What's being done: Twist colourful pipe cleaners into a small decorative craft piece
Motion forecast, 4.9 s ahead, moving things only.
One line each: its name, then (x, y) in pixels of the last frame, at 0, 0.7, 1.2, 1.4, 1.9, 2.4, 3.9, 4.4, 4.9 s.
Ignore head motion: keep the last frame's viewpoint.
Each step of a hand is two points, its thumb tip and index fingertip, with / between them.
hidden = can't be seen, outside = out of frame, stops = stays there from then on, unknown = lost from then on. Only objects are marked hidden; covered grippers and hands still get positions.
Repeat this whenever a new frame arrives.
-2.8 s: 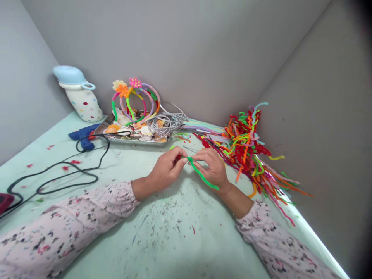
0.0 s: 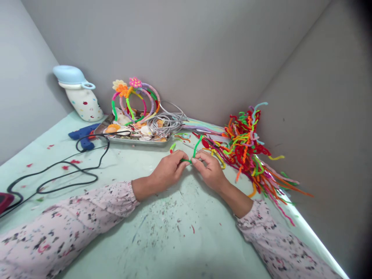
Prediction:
right hand: (193, 159)/(195, 165) (193, 160)/(196, 157) (191, 161)/(191, 157) stops

